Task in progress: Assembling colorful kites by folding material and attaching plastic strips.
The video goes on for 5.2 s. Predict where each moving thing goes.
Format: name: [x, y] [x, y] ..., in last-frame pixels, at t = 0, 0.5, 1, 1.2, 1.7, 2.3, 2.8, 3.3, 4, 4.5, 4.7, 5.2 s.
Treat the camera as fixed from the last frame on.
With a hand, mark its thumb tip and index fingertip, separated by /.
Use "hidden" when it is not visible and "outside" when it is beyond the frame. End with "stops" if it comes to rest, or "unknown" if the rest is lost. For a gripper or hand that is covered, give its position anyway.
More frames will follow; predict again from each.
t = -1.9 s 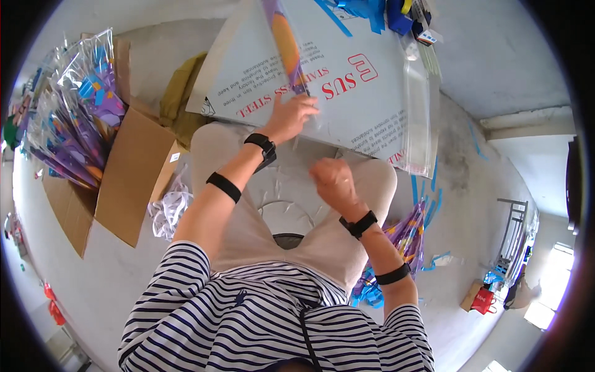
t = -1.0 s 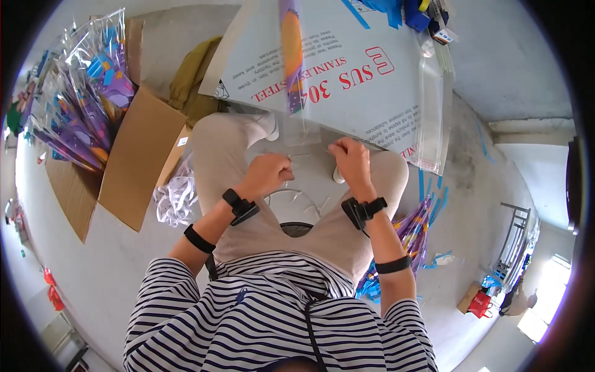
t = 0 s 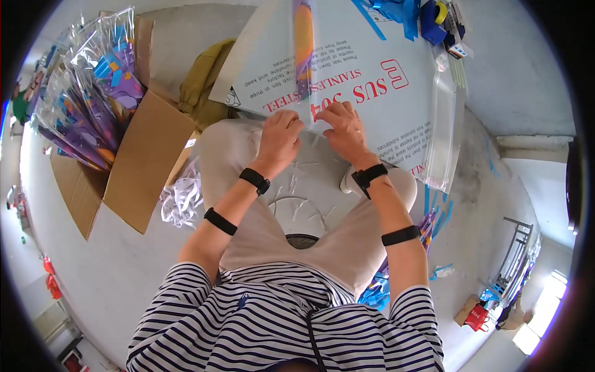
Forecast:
left hand: [296, 141]/[300, 129] [294, 134]/[298, 132] [295, 134]/[303, 128] [300, 121]/[310, 115] [297, 120]/[310, 118] [294, 121]/[310, 117] [295, 121]/[312, 118] [298, 122]/[311, 118] [298, 131]/[307, 120] [296, 121]/[291, 123] [295, 121]/[290, 123] [295, 117]/[296, 113]
right hand: [330, 130]/[320, 116] [326, 131]/[322, 125] [325, 128]/[320, 123] [324, 126]/[321, 125] [327, 135]/[324, 133] [317, 139]/[314, 136] [332, 144]/[328, 137] [326, 133]/[324, 133] [327, 133]/[321, 129] [326, 123]/[326, 117] [325, 123]/[325, 116] [329, 116]/[329, 113]

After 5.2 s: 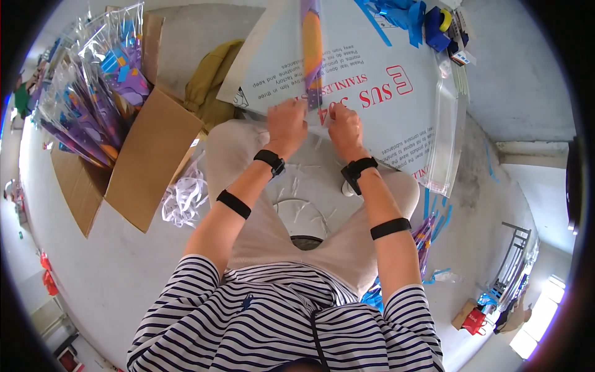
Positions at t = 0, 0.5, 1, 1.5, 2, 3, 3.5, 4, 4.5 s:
rolled purple and orange kite in clear sleeve: [312, 44] [327, 43] [326, 42] [331, 97] [255, 116] [80, 156] [66, 133] hidden hidden
left hand: [301, 120]/[303, 116] [326, 143]/[338, 123] [322, 144]/[334, 128] [329, 211]/[330, 200] [175, 109]/[191, 93] [84, 158]/[78, 158] [85, 134]/[71, 140] [201, 112]/[200, 102] [199, 121]/[201, 115]
right hand: [334, 119]/[334, 117] [347, 131]/[360, 109] [341, 137]/[362, 117] [346, 161]/[338, 158] [350, 241]/[341, 227] [327, 209]/[328, 199] [403, 251]/[401, 248] [365, 265]/[371, 265] [386, 252]/[387, 252]

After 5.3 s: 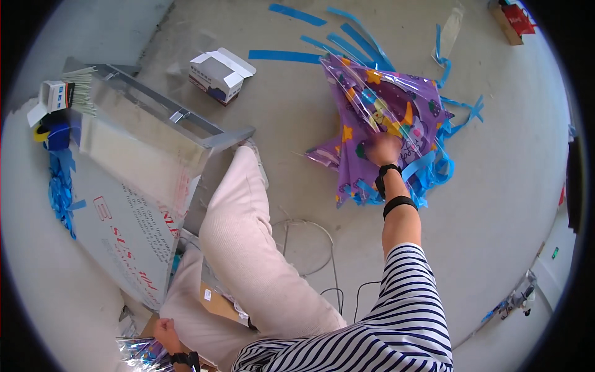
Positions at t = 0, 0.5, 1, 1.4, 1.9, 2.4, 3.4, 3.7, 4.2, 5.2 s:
purple cartoon kite with blue tails: [383, 121] [391, 120] [376, 193] [200, 330] outside outside hidden hidden hidden outside
left hand: [169, 322]/[168, 323] [167, 312]/[166, 313] [149, 310]/[144, 305] unknown
right hand: [372, 152]/[377, 145] [400, 137]/[401, 130] [400, 215]/[396, 198] [267, 354]/[245, 335] outside/[196, 352] [357, 250]/[361, 215] [474, 150]/[461, 169] [480, 151]/[471, 157] unknown

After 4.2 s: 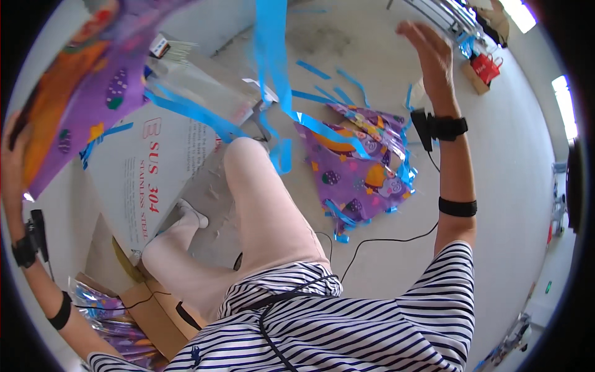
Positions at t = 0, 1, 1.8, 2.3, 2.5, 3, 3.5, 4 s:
purple cartoon kite with blue tails: hidden [124, 202] [102, 188] [91, 191] [86, 187] [89, 181] [98, 182] [111, 169]
right hand: [407, 39]/[403, 36] [132, 145]/[134, 127] [202, 70]/[198, 61] [67, 158]/[59, 133] [67, 150]/[64, 134] [103, 120]/[90, 110] [157, 60]/[159, 51] [144, 44]/[154, 36]

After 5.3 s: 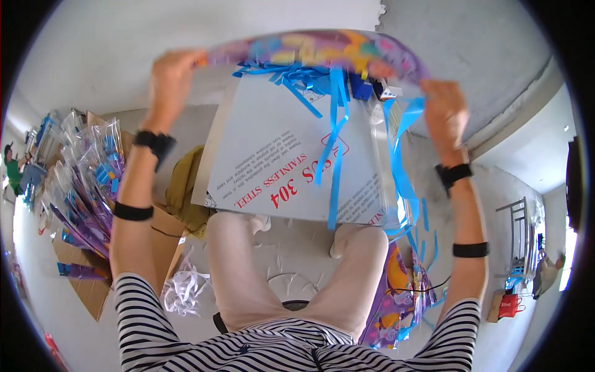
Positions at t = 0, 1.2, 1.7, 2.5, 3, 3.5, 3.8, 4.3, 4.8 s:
purple cartoon kite with blue tails: [311, 51] [303, 150] [303, 152] [311, 155] [310, 156] [319, 157] [314, 155] [310, 154] [324, 157]
left hand: [191, 64]/[203, 52] [315, 186]/[323, 179] [316, 192]/[322, 186] [352, 221]/[360, 196] [348, 218]/[358, 193] [357, 221]/[368, 197] [347, 220]/[357, 195] stops
right hand: [429, 93]/[424, 84] [357, 201]/[357, 199] [396, 186]/[392, 188] [425, 206]/[423, 202] [498, 225]/[498, 220] [490, 223]/[491, 222] [420, 238]/[398, 238] [409, 232]/[389, 225] [451, 215]/[444, 208]

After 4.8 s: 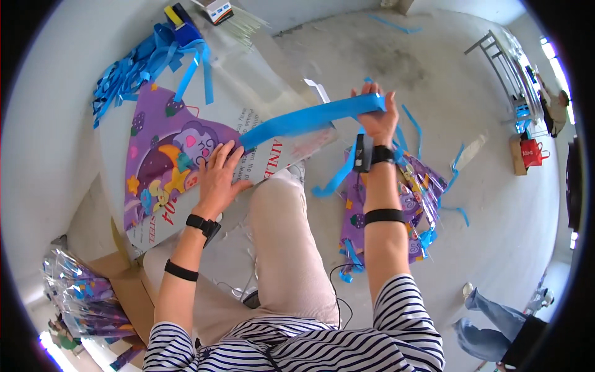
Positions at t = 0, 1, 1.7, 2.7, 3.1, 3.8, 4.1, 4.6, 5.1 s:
purple cartoon kite with blue tails: [169, 149] [159, 159] [122, 214] [162, 147] [160, 150] [151, 159] [182, 139] [165, 146] [162, 148]
left hand: [248, 183]/[241, 149] [254, 179]/[255, 136] [80, 193]/[69, 131] [109, 209]/[111, 197] [102, 215]/[107, 201] [72, 247]/[69, 236] [74, 225]/[73, 218] [158, 191]/[152, 192] [158, 207]/[152, 204]
right hand: [396, 91]/[382, 86] [508, 23]/[489, 12] [51, 149]/[47, 136] [261, 127]/[270, 128] [255, 136]/[268, 130] [265, 131]/[278, 125] [268, 130]/[282, 125] [260, 133]/[272, 129] [258, 134]/[271, 130]

